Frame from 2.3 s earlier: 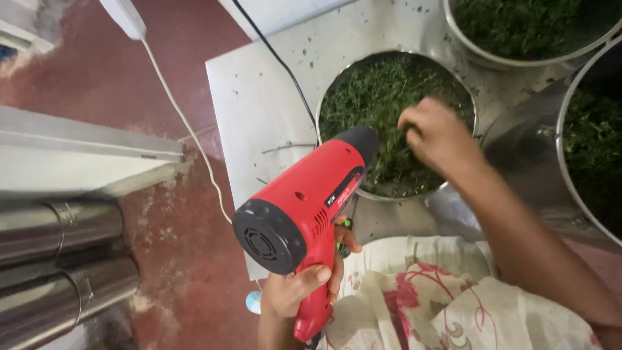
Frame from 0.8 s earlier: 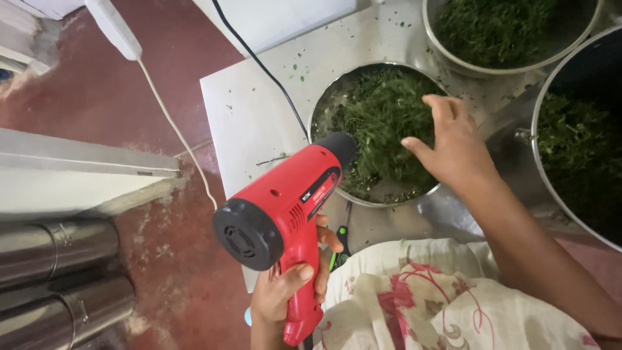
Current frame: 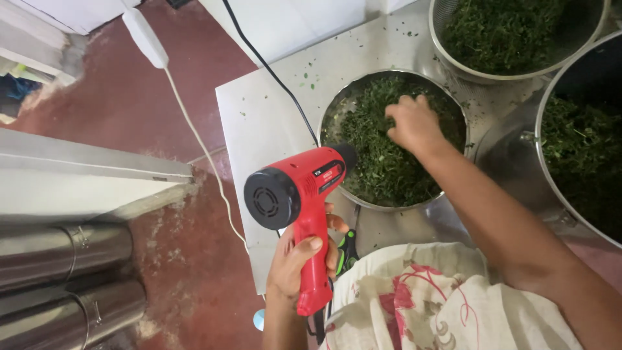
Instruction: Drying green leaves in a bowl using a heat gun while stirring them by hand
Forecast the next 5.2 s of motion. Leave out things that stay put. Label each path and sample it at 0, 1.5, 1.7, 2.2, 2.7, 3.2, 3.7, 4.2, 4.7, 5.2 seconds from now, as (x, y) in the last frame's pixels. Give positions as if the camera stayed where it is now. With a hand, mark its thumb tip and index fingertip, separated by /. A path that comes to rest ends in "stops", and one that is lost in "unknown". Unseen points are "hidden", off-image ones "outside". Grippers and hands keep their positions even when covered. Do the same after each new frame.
bunch of green leaves: (391, 141) (388, 129) (392, 122) (385, 126) (385, 115) (387, 132) (382, 127) (386, 131) (391, 110) (384, 129)
left hand: (320, 239)/(331, 210) (316, 243)/(329, 209) (316, 244)/(329, 208) (325, 246)/(339, 212) (321, 248)/(336, 213) (326, 255)/(342, 218) (320, 247)/(332, 209) (323, 249)/(337, 212) (318, 246)/(331, 209) (324, 247)/(338, 212)
right hand: (389, 135)/(388, 122) (413, 125)/(412, 118) (427, 107)/(417, 92) (413, 140)/(408, 117) (406, 112)/(420, 89) (406, 157)/(398, 135) (408, 135)/(410, 127) (407, 136)/(405, 111) (422, 112)/(421, 70) (389, 126)/(393, 94)

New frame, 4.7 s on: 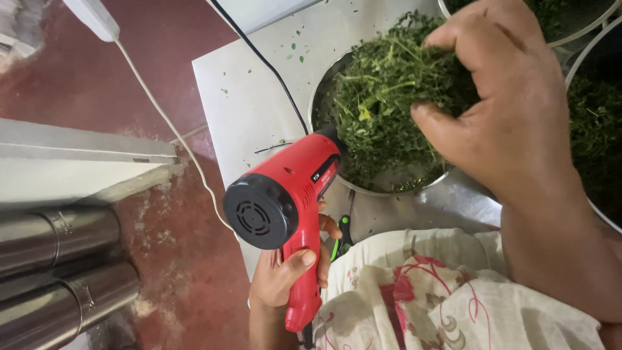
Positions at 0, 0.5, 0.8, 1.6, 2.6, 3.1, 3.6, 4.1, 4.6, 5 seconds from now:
red and black heat gun: (287, 190) (296, 190) (304, 192) (301, 199) (285, 199) (285, 198) (285, 198) (285, 197) (280, 195) (293, 195)
bunch of green leaves: (394, 97) (380, 112) (378, 109) (378, 108) (382, 113) (381, 124) (395, 113) (387, 121) (390, 94) (391, 115)
left hand: (312, 254)/(325, 207) (318, 254)/(332, 210) (323, 256)/(338, 214) (322, 265)/(337, 220) (308, 273)/(321, 220) (307, 273)/(320, 215) (308, 272)/(321, 215) (312, 271)/(322, 215) (308, 272)/(321, 212) (318, 269)/(333, 225)
right hand: (430, 99)/(432, 48) (387, 109)/(391, 72) (400, 127)/(393, 102) (409, 98)/(394, 61) (389, 127)/(375, 84) (380, 150)/(380, 114) (398, 116)/(392, 78) (387, 137)/(384, 102) (396, 92)/(402, 45) (374, 140)/(371, 98)

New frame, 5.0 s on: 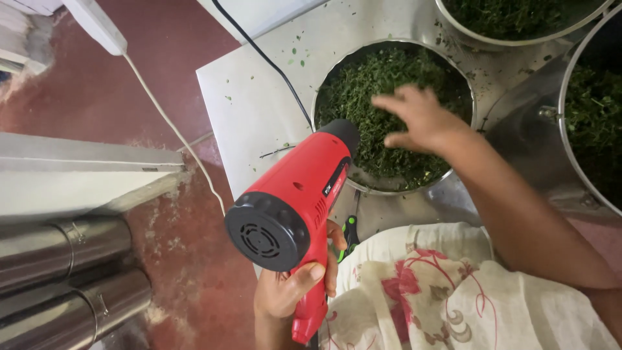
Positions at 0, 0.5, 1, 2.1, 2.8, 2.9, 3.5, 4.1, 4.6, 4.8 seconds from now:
red and black heat gun: (295, 195) (290, 196) (277, 195) (282, 192) (286, 189) (290, 191) (289, 202) (323, 213) (295, 212) (284, 210)
left hand: (322, 266)/(337, 224) (316, 268)/(329, 212) (309, 269)/(325, 231) (309, 263)/(323, 233) (313, 263)/(328, 248) (316, 264)/(331, 246) (315, 279)/(331, 255) (336, 281)/(338, 285) (321, 279)/(326, 281) (313, 279)/(311, 286)
right hand: (375, 140)/(371, 99) (398, 154)/(394, 124) (400, 140)/(406, 117) (362, 109)/(367, 65) (376, 102)/(375, 80) (383, 97)/(386, 75) (406, 122)/(398, 99) (420, 123)/(413, 103) (395, 126)/(391, 111) (406, 110)/(400, 89)

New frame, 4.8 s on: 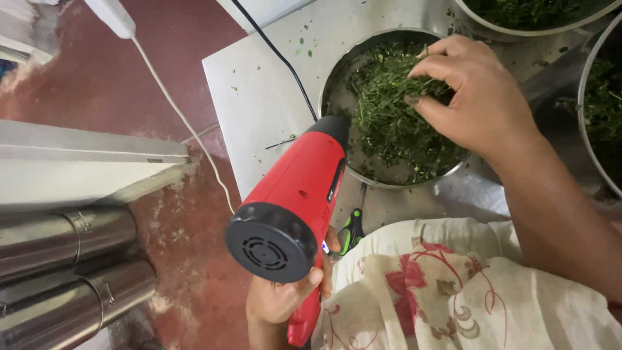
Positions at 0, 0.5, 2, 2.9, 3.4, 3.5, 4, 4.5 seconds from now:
red and black heat gun: (293, 199) (325, 205) (320, 203) (325, 198) (327, 201) (326, 202) (318, 200) (324, 204)
left hand: (321, 270)/(319, 277) (345, 270)/(344, 276) (341, 272)/(349, 267) (342, 265)/(342, 280) (344, 269)/(342, 285) (343, 270)/(340, 287) (341, 262)/(349, 259) (348, 269)/(355, 268)
right hand: (419, 99)/(413, 78) (408, 133)/(388, 100) (420, 89)/(411, 87) (432, 88)/(421, 57) (393, 117)/(389, 91) (399, 107)/(392, 91) (418, 102)/(421, 96) (395, 128)/(390, 118)

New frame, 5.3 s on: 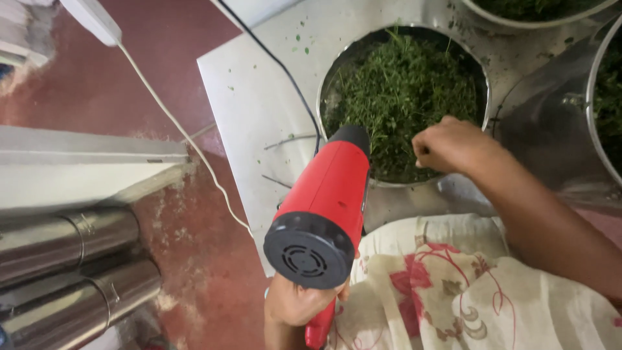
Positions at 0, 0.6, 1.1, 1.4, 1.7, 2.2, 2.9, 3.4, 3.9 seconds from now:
red and black heat gun: (322, 207) (326, 209) (368, 202) (324, 198) (291, 196) (325, 197) (314, 192) (313, 197) (300, 174)
left hand: (348, 278)/(353, 281) (341, 276)/(346, 282) (373, 263)/(382, 249) (343, 256)/(347, 253) (318, 256)/(324, 211) (344, 255)/(349, 239) (339, 252)/(341, 237) (336, 259)/(339, 248) (330, 233)/(332, 192)
right hand: (411, 165)/(419, 161) (430, 122)/(417, 119) (463, 88)/(442, 77) (416, 119)/(404, 117) (406, 165)/(390, 178) (372, 103)/(346, 78) (366, 149)/(353, 115) (383, 80)/(370, 72) (385, 152)/(361, 118)

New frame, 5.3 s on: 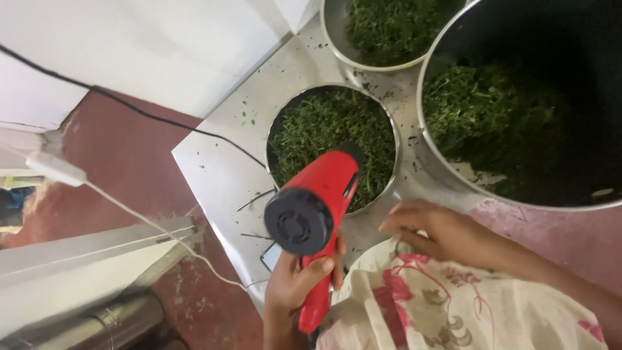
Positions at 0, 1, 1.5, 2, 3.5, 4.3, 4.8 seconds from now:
red and black heat gun: (313, 202) (351, 226) (345, 215) (353, 220) (284, 236) (286, 240) (257, 229)
bunch of green leaves: (332, 144) (332, 144) (332, 144) (332, 144) (310, 157) (321, 154) (323, 155)
left hand: (334, 256)/(340, 244) (374, 269)/(369, 253) (378, 256)/(378, 237) (388, 259)/(386, 238) (315, 273)/(315, 264) (307, 285)/(316, 271) (283, 261)/(294, 253)

